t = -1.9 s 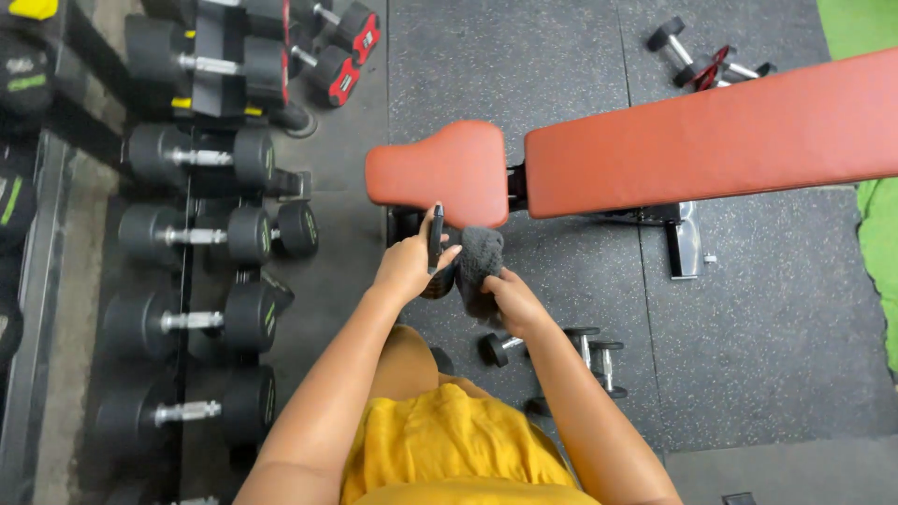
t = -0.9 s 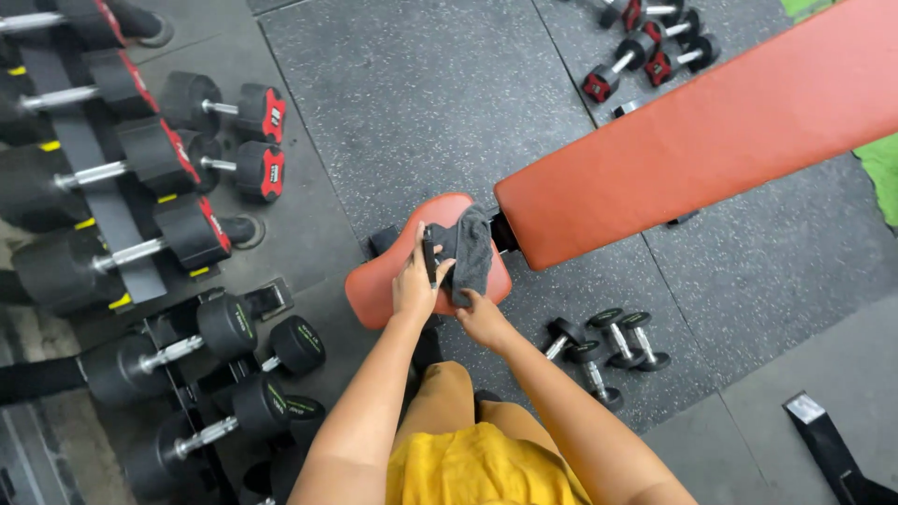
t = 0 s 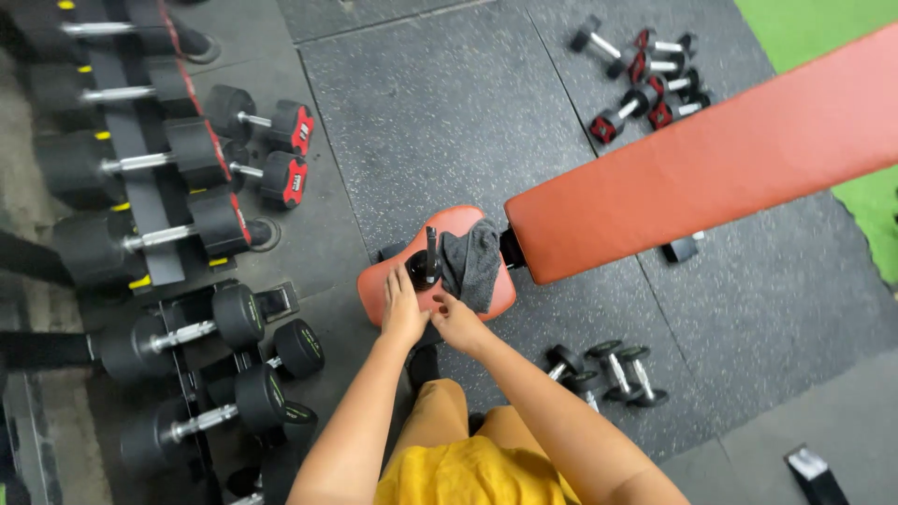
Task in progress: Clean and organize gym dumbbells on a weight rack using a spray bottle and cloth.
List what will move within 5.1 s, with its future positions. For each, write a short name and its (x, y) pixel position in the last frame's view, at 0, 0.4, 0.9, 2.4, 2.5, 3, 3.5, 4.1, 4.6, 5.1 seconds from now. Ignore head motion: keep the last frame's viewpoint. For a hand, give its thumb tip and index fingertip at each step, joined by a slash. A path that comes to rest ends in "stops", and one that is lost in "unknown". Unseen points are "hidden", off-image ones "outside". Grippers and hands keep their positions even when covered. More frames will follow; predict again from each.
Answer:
left hand: (429, 312)/(397, 262) (416, 352)/(398, 308) (295, 480)/(232, 456) outside outside outside outside outside outside outside
right hand: (434, 315)/(437, 296) (417, 345)/(408, 327) (307, 445)/(291, 434) outside outside outside outside outside outside outside

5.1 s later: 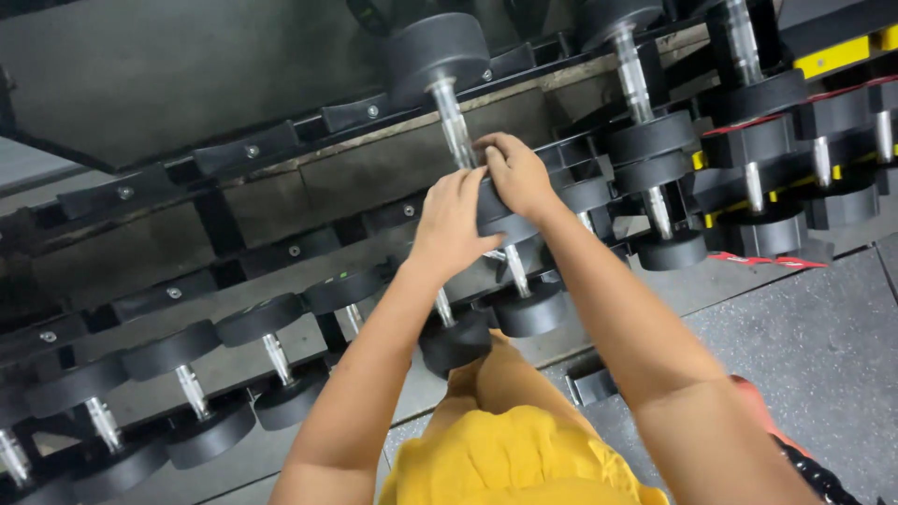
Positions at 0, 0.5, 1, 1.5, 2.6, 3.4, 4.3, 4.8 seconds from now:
large black dumbbell with chrome handle: (459, 137) (469, 130) (480, 134) (470, 139) (407, 146) (410, 153) (430, 138) (430, 143)
left hand: (501, 240)/(481, 168) (536, 214)/(516, 173) (548, 219)/(531, 182) (539, 220)/(516, 184) (416, 244)/(408, 194) (453, 235)/(465, 182) (489, 222)/(476, 189) (470, 228)/(462, 195)
right hand: (490, 150)/(479, 146) (514, 143)/(498, 138) (469, 151)/(475, 156) (450, 155)/(465, 166) (417, 174)/(435, 147) (476, 225)/(509, 184) (410, 156)/(409, 166) (412, 166)/(422, 170)

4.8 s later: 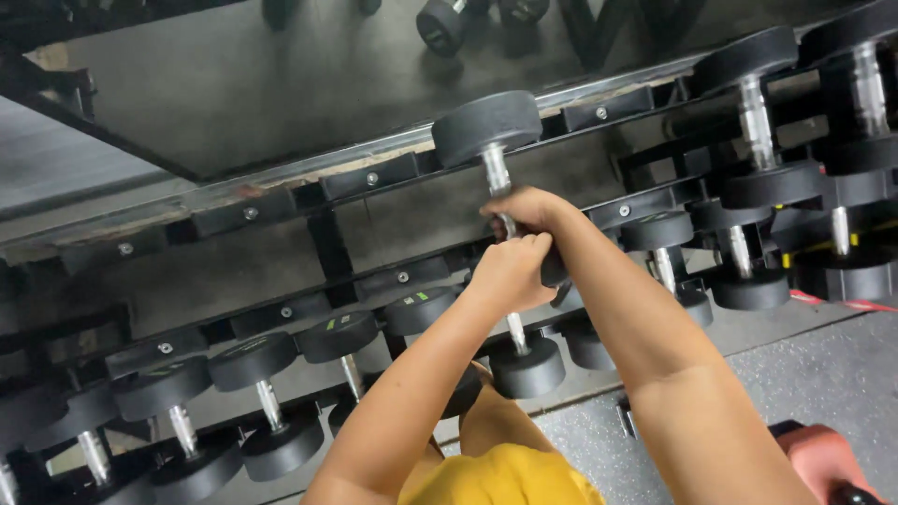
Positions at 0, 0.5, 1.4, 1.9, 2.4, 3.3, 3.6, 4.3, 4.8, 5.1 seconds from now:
large black dumbbell with chrome handle: (502, 194) (477, 194) (454, 208) (460, 204) (468, 202) (447, 199) (437, 206) (422, 226) (432, 225) (451, 216)
left hand: (549, 285)/(543, 253) (492, 309)/(492, 253) (438, 311)/(450, 254) (508, 295)/(498, 232) (518, 297)/(510, 264) (447, 302)/(443, 255) (438, 307)/(432, 257) (458, 329)/(459, 264) (484, 306)/(483, 263) (509, 303)/(500, 269)
right hand: (481, 214)/(491, 218) (465, 212)/(475, 221) (470, 220)/(482, 200) (512, 231)/(498, 198) (451, 224)/(455, 223) (436, 214)/(452, 220) (439, 216)/(458, 199) (478, 246)/(495, 227) (462, 227)/(466, 224) (448, 214)/(446, 231)

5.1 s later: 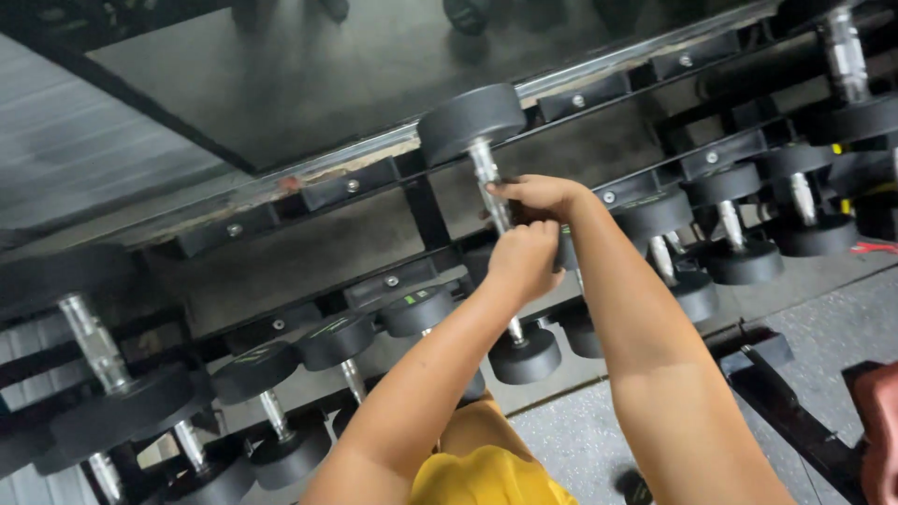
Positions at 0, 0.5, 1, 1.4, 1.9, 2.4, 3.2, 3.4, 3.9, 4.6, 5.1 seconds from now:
large black dumbbell with chrome handle: (492, 189) (503, 188) (480, 202) (466, 204) (441, 206) (435, 214) (414, 218) (424, 205) (445, 194) (424, 208) (411, 214)
left hand: (559, 271)/(548, 237) (562, 276)/(550, 240) (513, 311)/(509, 262) (472, 323)/(468, 273) (453, 311)/(440, 276) (451, 293)/(443, 261) (474, 307)/(454, 240) (477, 299)/(468, 253) (493, 291)/(485, 254) (445, 312)/(438, 261) (416, 317)/(410, 268)
right hand: (488, 188)/(486, 206) (490, 194)/(495, 208) (469, 217)/(480, 210) (463, 214)/(479, 200) (439, 212)/(460, 200) (450, 290)/(494, 257) (494, 213)/(489, 239) (458, 200)/(468, 200) (428, 205)/(441, 209) (410, 212)/(428, 224) (400, 223)/(422, 231)

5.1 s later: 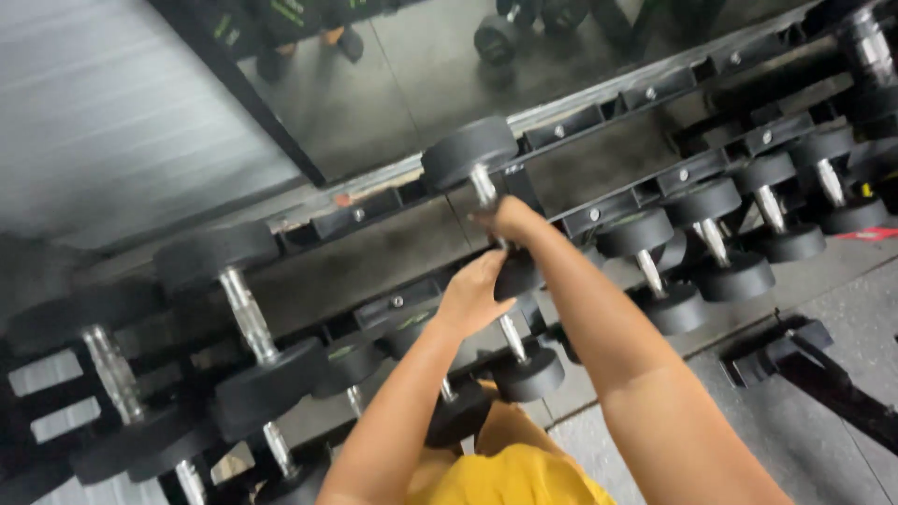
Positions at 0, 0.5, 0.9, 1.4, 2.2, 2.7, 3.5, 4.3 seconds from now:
large black dumbbell with chrome handle: (491, 208) (481, 213) (497, 207) (505, 202) (495, 200) (477, 213) (462, 229) (448, 226)
left hand: (511, 299)/(504, 253) (545, 291)/(540, 246) (557, 278)/(551, 253) (566, 284)/(555, 256) (520, 295)/(509, 247) (516, 311)/(501, 251) (524, 313)/(517, 265) (463, 311)/(458, 282)
right hand: (472, 220)/(490, 227) (521, 186)/(513, 189) (485, 219)/(487, 219) (488, 224)/(491, 227) (467, 216)/(489, 220) (470, 216)/(465, 215) (454, 232)/(467, 240) (440, 234)/(469, 211)

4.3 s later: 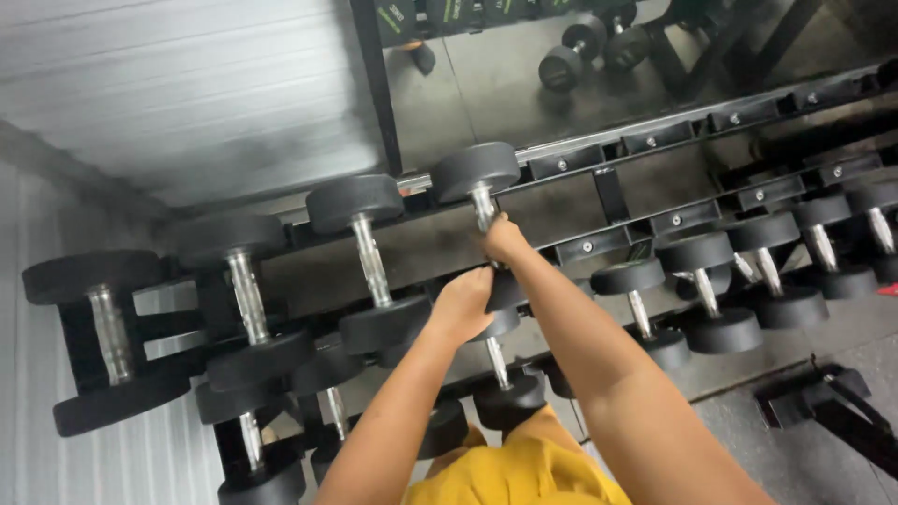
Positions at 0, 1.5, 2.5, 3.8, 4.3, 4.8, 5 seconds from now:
large black dumbbell with chrome handle: (488, 224) (457, 273) hidden hidden hidden hidden hidden
left hand: (490, 308)/(489, 280) (653, 491)/(657, 468) outside outside outside outside outside
right hand: (472, 236)/(502, 218) outside/(655, 481) outside outside outside outside outside

